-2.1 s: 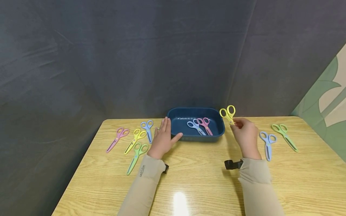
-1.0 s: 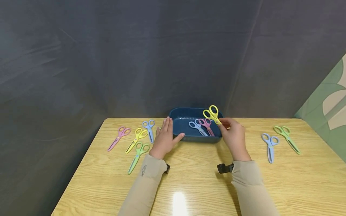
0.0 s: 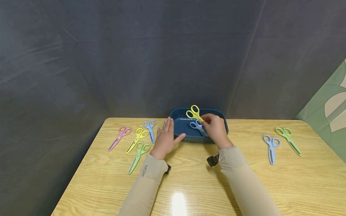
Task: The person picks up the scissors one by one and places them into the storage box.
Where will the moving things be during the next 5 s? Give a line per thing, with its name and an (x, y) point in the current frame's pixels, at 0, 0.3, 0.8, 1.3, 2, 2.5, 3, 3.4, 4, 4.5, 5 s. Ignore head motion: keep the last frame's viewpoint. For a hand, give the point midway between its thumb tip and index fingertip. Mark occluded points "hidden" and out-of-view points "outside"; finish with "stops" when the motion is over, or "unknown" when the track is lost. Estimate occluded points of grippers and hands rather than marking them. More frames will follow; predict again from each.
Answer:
yellow scissors: (198, 118) (193, 119) (190, 123) (189, 127) (189, 130) stops
right hand: (205, 119) (200, 121) (197, 125) (196, 129) (196, 132) (197, 132) (197, 133) (197, 133) (197, 132) (197, 131) (198, 127)

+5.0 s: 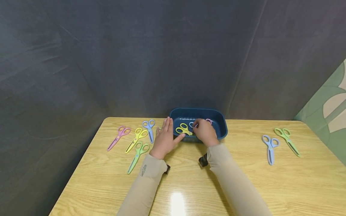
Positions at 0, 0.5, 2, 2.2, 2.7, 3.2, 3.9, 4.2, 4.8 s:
light blue scissors: (270, 148) (270, 148) (270, 148) (270, 148) (270, 148) (270, 146) (270, 142) (270, 142) (265, 142)
right hand: (198, 127) (199, 123) (236, 122) (243, 123) (255, 129) (263, 136) (273, 142) stops

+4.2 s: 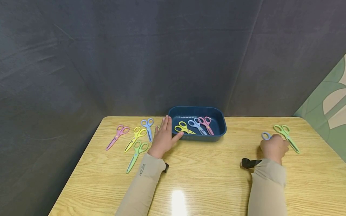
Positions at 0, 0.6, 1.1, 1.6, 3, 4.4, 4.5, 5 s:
light blue scissors: (269, 140) (264, 140) (264, 140) (262, 139) (255, 134) (241, 119) (240, 118) (231, 115)
right hand: (274, 140) (271, 140) (270, 141) (270, 139) (260, 134) (247, 120) (246, 120) (237, 117)

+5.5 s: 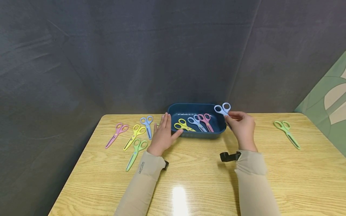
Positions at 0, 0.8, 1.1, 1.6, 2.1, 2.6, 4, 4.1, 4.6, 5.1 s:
light blue scissors: (225, 113) (212, 117) (208, 117) (200, 121) (197, 123) (198, 125) (194, 130) stops
right hand: (231, 115) (222, 117) (216, 118) (211, 119) (208, 121) (210, 123) (209, 125) (209, 125) (209, 124) (216, 119)

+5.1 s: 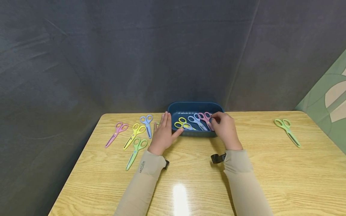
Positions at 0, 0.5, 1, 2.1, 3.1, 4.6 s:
right hand: (216, 118) (229, 114) (249, 116) (291, 130) (298, 138) (291, 137)

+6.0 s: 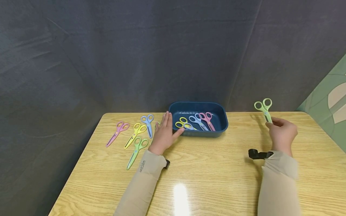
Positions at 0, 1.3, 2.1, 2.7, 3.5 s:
light green scissors: (266, 112) (233, 104) (213, 106) (204, 111) (196, 118)
right hand: (272, 120) (243, 112) (224, 115) (216, 117) (208, 121)

